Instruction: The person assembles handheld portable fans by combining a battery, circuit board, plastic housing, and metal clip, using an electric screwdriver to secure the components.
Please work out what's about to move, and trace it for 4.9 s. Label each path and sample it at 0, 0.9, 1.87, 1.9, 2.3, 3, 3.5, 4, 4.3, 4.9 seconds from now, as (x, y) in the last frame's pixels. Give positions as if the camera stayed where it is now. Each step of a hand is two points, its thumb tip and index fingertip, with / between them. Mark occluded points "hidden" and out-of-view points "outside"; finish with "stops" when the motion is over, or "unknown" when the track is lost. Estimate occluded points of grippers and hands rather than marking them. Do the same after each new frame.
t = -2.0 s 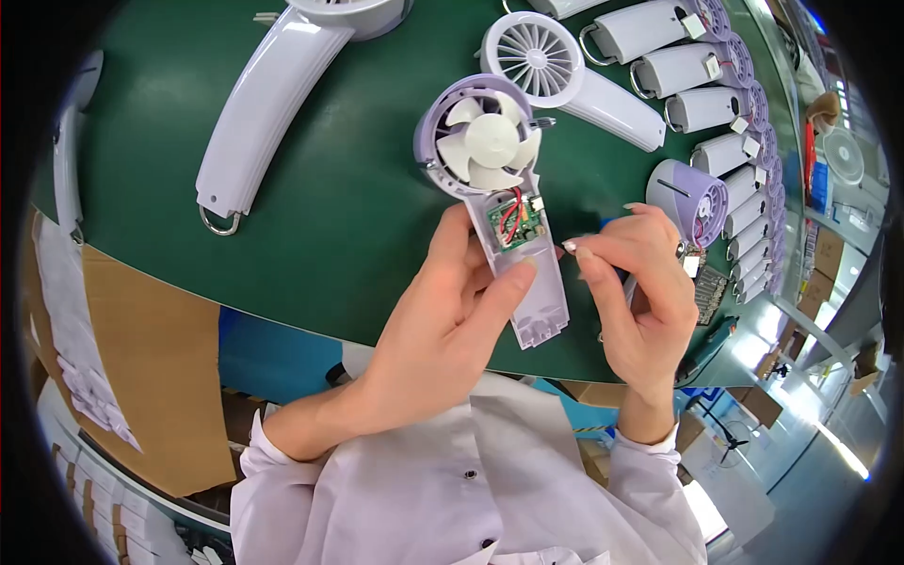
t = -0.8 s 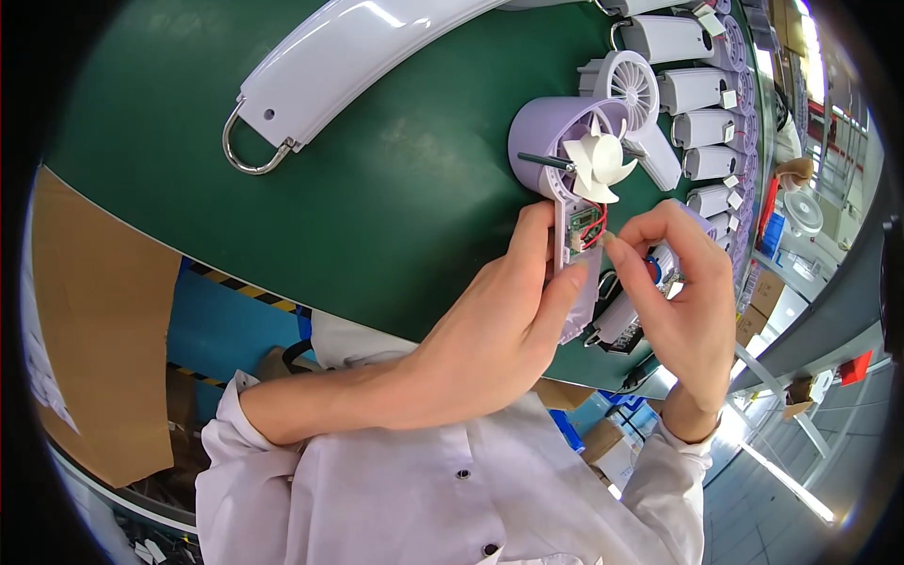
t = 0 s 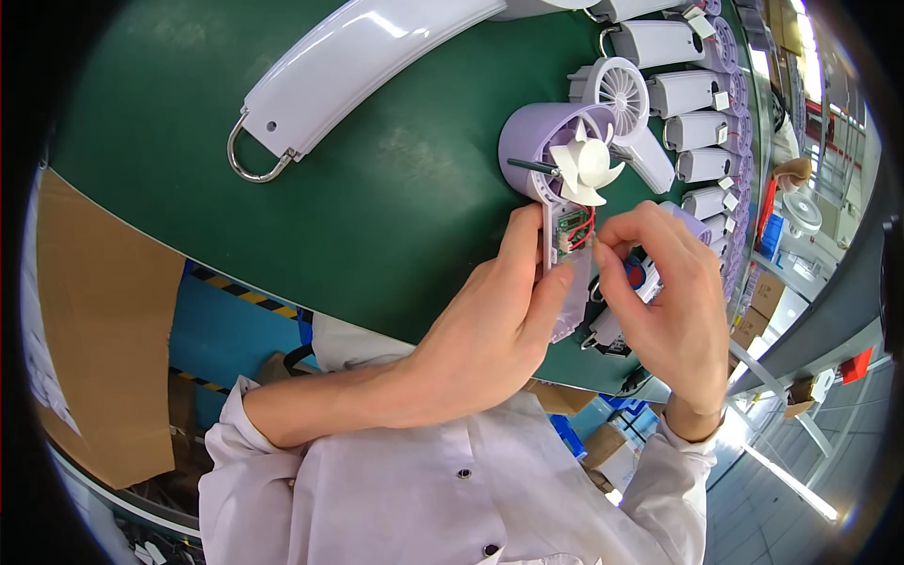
purple fan housing with blades and circuit board: (566, 205) (554, 213) (547, 204) (547, 202) (542, 191) (535, 201) (538, 201) (545, 202) (542, 206) (528, 201)
blue battery with wires: (636, 271) (620, 280) (604, 276) (602, 275) (596, 261) (575, 286) (559, 276) (569, 280) (562, 281) (553, 281)
left hand: (566, 266)/(558, 242) (556, 274)/(553, 229) (554, 267)/(549, 219) (551, 263)/(547, 213) (547, 268)/(544, 215) (561, 281)/(546, 222) (564, 281)/(551, 224) (577, 283)/(556, 227) (568, 277)/(554, 230) (556, 266)/(547, 226)
right hand: (607, 255)/(613, 246) (590, 257)/(600, 253) (583, 256)/(596, 246) (581, 253)/(594, 244) (596, 297)/(604, 249) (560, 300)/(597, 282) (544, 304)/(580, 269) (553, 308)/(590, 269) (553, 304)/(584, 266) (531, 304)/(569, 283)

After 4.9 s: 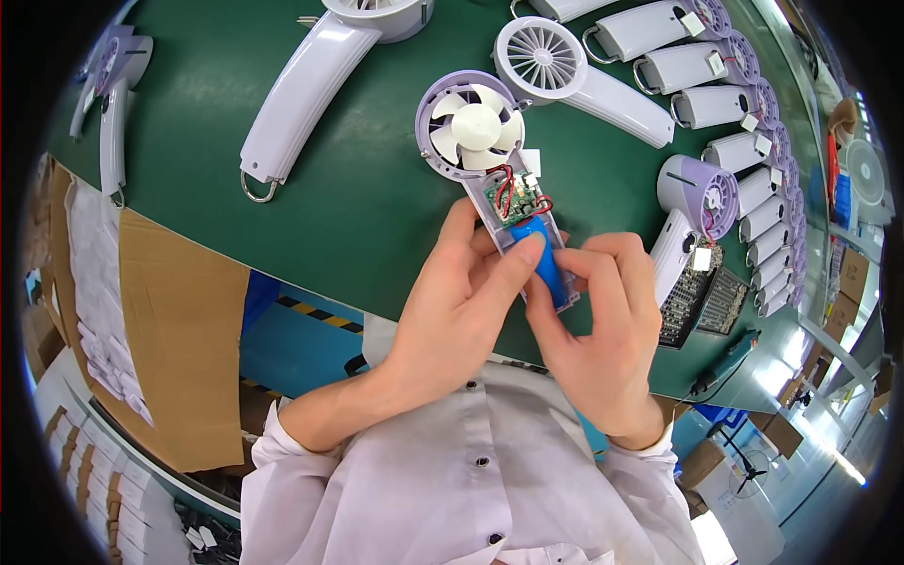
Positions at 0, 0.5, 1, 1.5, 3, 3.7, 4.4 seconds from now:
purple fan housing with blades and circuit board: (500, 184) (501, 181) (498, 180) (500, 181) (495, 194) (500, 210) (448, 209)
blue battery with wires: (541, 258) (537, 249) (534, 259) (536, 258) (543, 253) (570, 249) (538, 243)
white fan cover with round grille: (583, 85) (583, 85) (583, 85) (583, 85) (583, 85) (583, 85) (563, 197)
left hand: (533, 241)/(531, 206) (537, 239)/(526, 200) (534, 238)/(521, 193) (538, 249)/(524, 194) (408, 245)/(363, 159) (431, 232)/(427, 108) (447, 219)/(473, 123)
right hand: (533, 288)/(561, 260) (534, 282)/(556, 248) (562, 232)/(565, 210) (556, 208)/(559, 186) (541, 296)/(575, 236) (577, 121)/(590, 40) (527, 266)/(529, 90)

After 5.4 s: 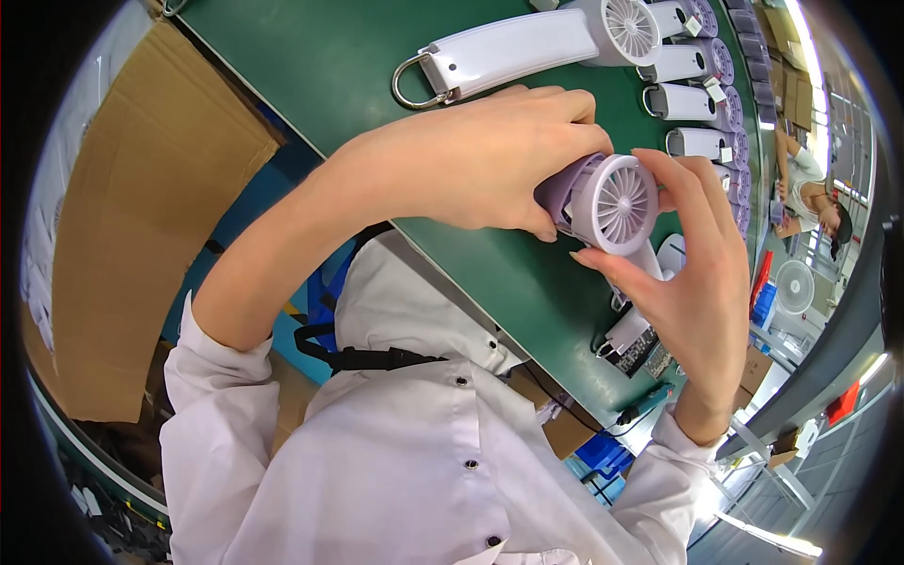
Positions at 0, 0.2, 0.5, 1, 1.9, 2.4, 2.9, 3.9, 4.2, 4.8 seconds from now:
purple fan housing with blades and circuit board: (562, 198) (562, 195) (558, 196) (555, 180) (579, 247) (584, 239) (545, 265) (580, 232) (574, 236) (592, 230)
white fan cover with round grille: (631, 233) (627, 231) (621, 230) (619, 223) (582, 229) (596, 221) (558, 244) (595, 212) (587, 216) (602, 211)
metal D-ring clip: (619, 301) (619, 301) (619, 301) (619, 301) (619, 301) hidden hidden (622, 291) (644, 286) (633, 279)
left hand: (539, 220)/(593, 157) (539, 218)/(595, 155) (538, 218)/(597, 155) (545, 230)/(588, 159) (608, 171)/(629, 123) (628, 184)/(642, 137) (538, 266)/(594, 247) (584, 236)/(628, 215) (580, 258)/(621, 224) (604, 288)/(614, 232)
right hand: (597, 255)/(642, 162) (592, 256)/(632, 161) (588, 258)/(626, 166) (583, 251)/(620, 159) (544, 287)/(587, 233) (599, 312)/(606, 297) (613, 323)/(625, 302) (625, 306)/(637, 298) (655, 299)/(641, 290) (646, 288)/(632, 289)

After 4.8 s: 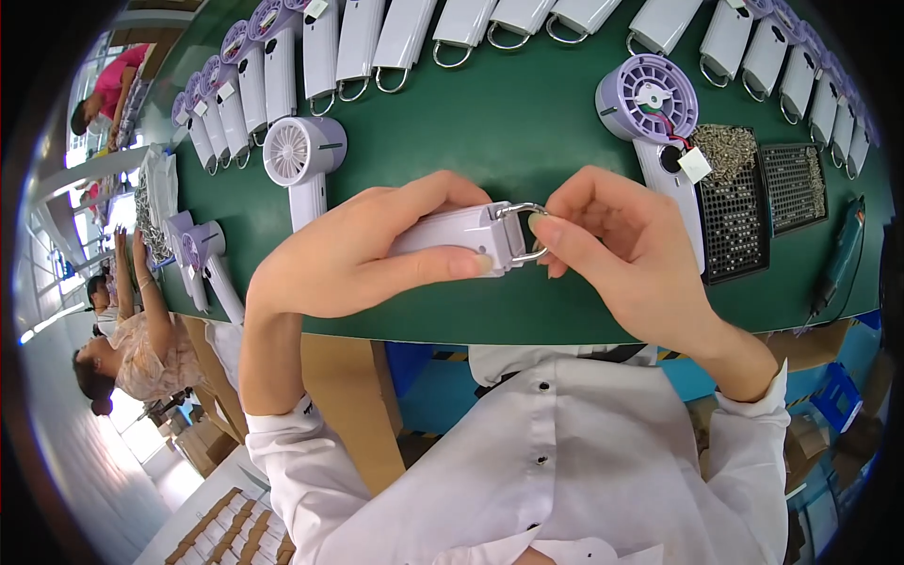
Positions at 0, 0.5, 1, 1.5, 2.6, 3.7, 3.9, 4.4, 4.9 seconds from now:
purple fan housing with blades and circuit board: (438, 251) (433, 246) (448, 260) (471, 267) (403, 210) (418, 268) (433, 266) (428, 194) (393, 207)
white fan cover with round grille: (424, 234) (427, 232) (444, 233) (468, 241) (389, 243) (407, 300) (425, 286) (411, 232) (380, 242)
metal D-ring clip: (524, 233) (526, 240) (518, 224) (523, 236) (563, 281) (566, 329) (570, 323) (577, 303) hidden
left hand: (470, 291)/(477, 212) (484, 287)/(481, 223) (498, 322)/(505, 224) (491, 253)/(488, 205) (527, 263)/(542, 218) (464, 328)/(396, 200) (459, 284)/(414, 226) (198, 267)/(287, 153) (251, 196)/(340, 134)
right hand: (540, 229)/(547, 234) (541, 246)/(552, 243) (536, 223)/(546, 228) (538, 231)/(556, 242) (532, 293)/(534, 270) (534, 342)/(534, 298) (540, 339)/(540, 293) (534, 317)/(541, 263) (507, 307)/(515, 255)

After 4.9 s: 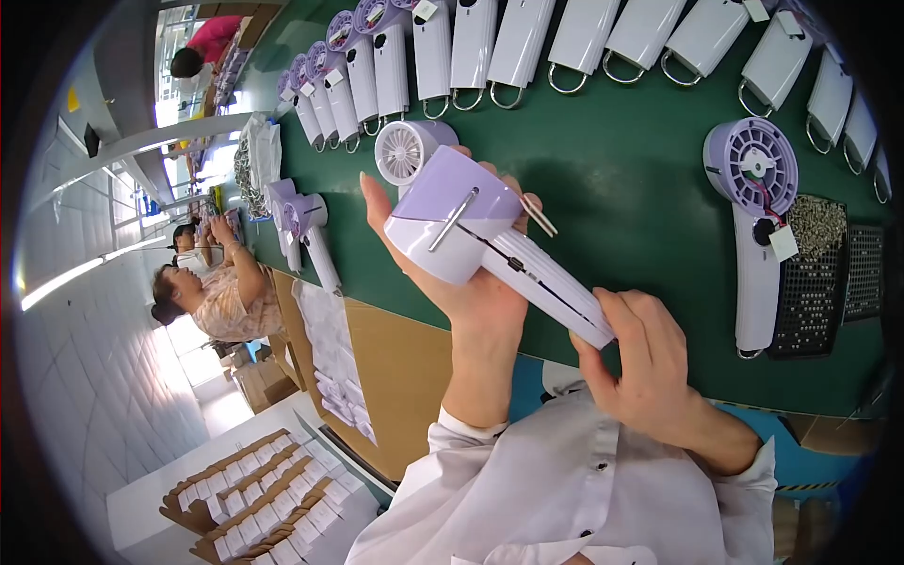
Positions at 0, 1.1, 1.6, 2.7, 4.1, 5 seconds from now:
purple fan housing with blades and circuit board: (497, 226) (498, 239) (512, 197) (598, 314) (527, 299) (530, 311)
white fan cover with round grille: (480, 257) (482, 268) (511, 253) (596, 287) (563, 339) (553, 342)
left hand: (362, 195)/(453, 153) (379, 213)/(463, 171) (402, 284)/(438, 190) (574, 219)/(577, 200) (436, 330)/(447, 227) (424, 360)/(444, 241)
right hand: (585, 335)/(601, 293) (593, 340)/(604, 297) (597, 351)/(609, 312) (636, 325)/(644, 306) (611, 355)/(619, 325) (623, 355)/(613, 335)

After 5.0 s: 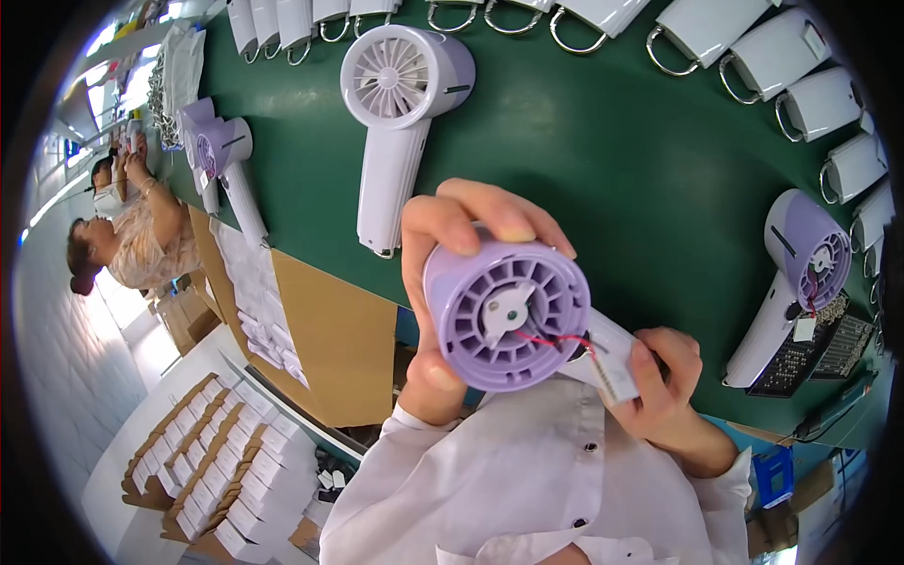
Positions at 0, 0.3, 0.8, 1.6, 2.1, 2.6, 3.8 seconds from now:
purple fan housing with blades and circuit board: (544, 328) (546, 260) (578, 212) (550, 246) (562, 241) (567, 222) (579, 193)
white fan cover with round grille: (571, 371) (537, 305) (540, 263) (516, 293) (524, 284) (527, 256) (621, 191)
left hand: (426, 417)/(456, 242) (470, 236)/(457, 161) (504, 349)/(599, 209) (535, 346)/(591, 253) (573, 340)/(591, 250) (580, 306)/(605, 234) (610, 252)/(670, 202)
right hand: (614, 360)/(618, 350) (601, 329)/(628, 276) (577, 337)/(624, 283) (564, 349)/(612, 298) (565, 342)/(618, 312) (565, 333)/(618, 287) (666, 349)/(707, 302)

